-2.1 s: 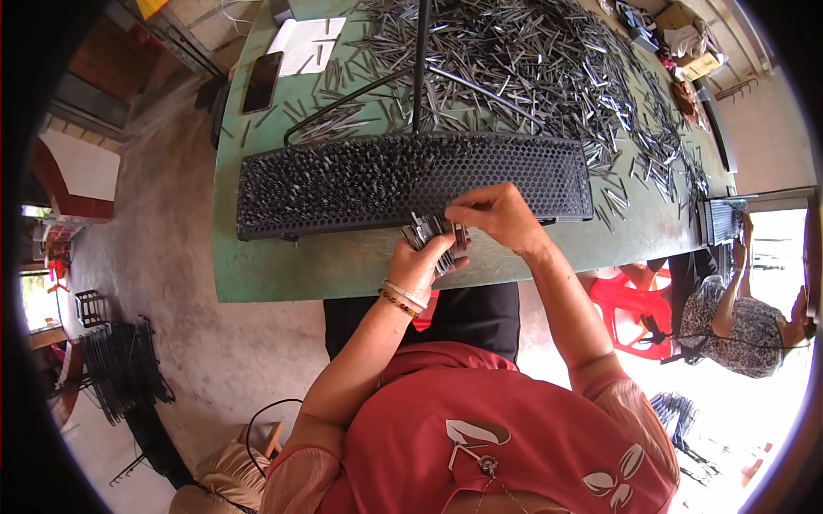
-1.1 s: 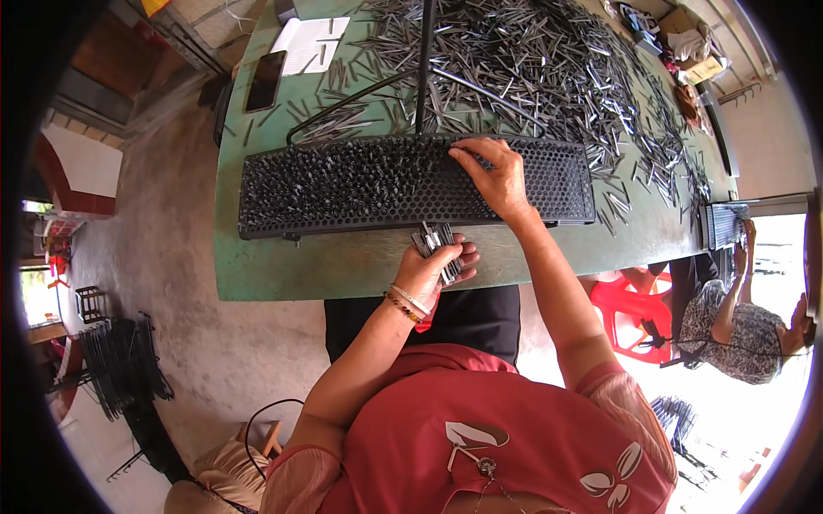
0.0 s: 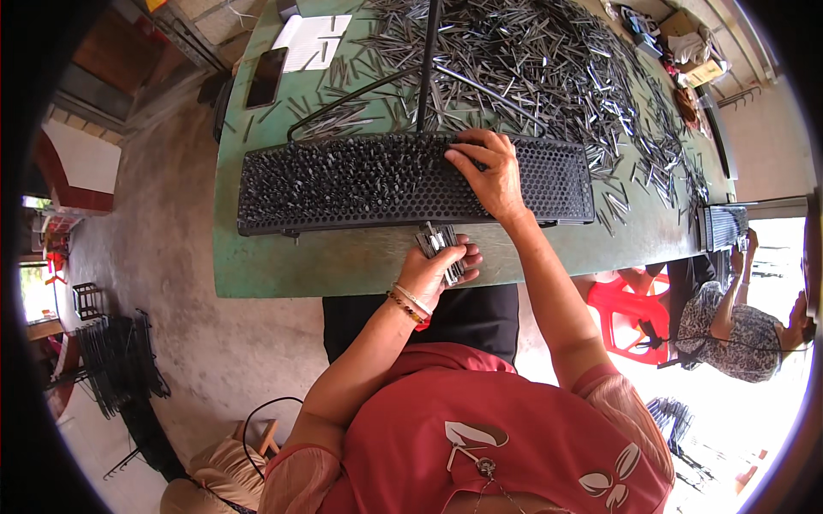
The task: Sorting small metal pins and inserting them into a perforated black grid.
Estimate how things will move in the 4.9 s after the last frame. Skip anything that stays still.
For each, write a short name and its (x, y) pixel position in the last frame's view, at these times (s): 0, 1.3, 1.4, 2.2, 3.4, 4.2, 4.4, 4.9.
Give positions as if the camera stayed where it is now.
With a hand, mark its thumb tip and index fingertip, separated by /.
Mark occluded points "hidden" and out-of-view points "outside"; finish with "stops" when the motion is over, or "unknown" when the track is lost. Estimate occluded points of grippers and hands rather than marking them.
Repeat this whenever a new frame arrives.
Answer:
bundle of metal pins: (441, 249) (431, 245) (431, 245) (434, 245) (435, 246) (431, 246) (432, 245) (418, 240)
left hand: (462, 248)/(466, 241) (447, 239)/(453, 229) (445, 239)/(451, 230) (452, 239)/(460, 236) (452, 246)/(459, 239) (451, 247)/(455, 232) (449, 246)/(453, 232) (431, 235)/(439, 229)
right hand: (455, 158)/(459, 147) (474, 260)/(458, 243) (473, 262)/(458, 244) (469, 169)/(473, 160) (452, 156)/(460, 149) (459, 163)/(455, 149) (459, 167)/(454, 152) (464, 263)/(443, 244)

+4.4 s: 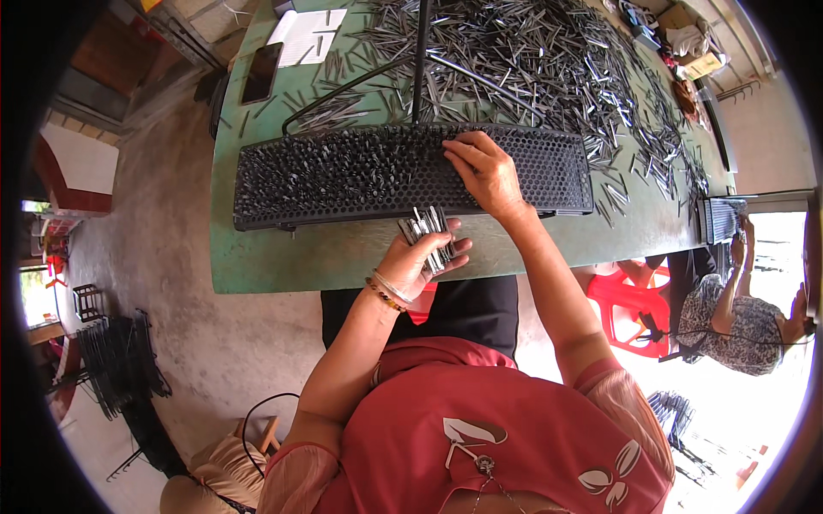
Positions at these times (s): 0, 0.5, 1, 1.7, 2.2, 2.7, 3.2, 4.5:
left hand: (445, 237)/(450, 223) (427, 227)/(435, 221) (438, 223)/(454, 220) (452, 239)/(463, 233) (451, 237)/(463, 232) (452, 237)/(464, 233) (453, 239)/(465, 233) (449, 227)/(461, 225)
right hand: (454, 158)/(449, 142) (461, 254)/(439, 235) (472, 234)/(467, 220) (481, 140)/(481, 129) (471, 150)/(469, 140) (470, 146)/(468, 135) (478, 144)/(479, 135) (474, 142)/(470, 127)

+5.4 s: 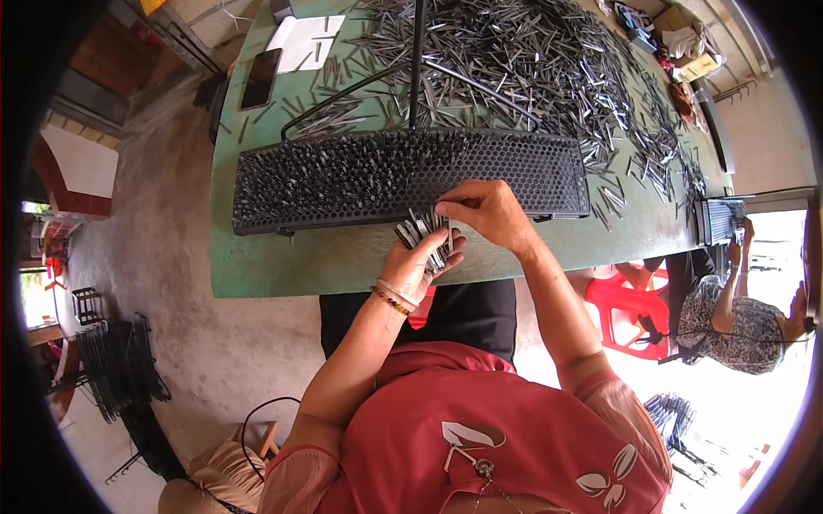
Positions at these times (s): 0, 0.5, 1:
right hand: (443, 210)/(444, 202) (455, 166)/(454, 163) (436, 149)/(434, 139)

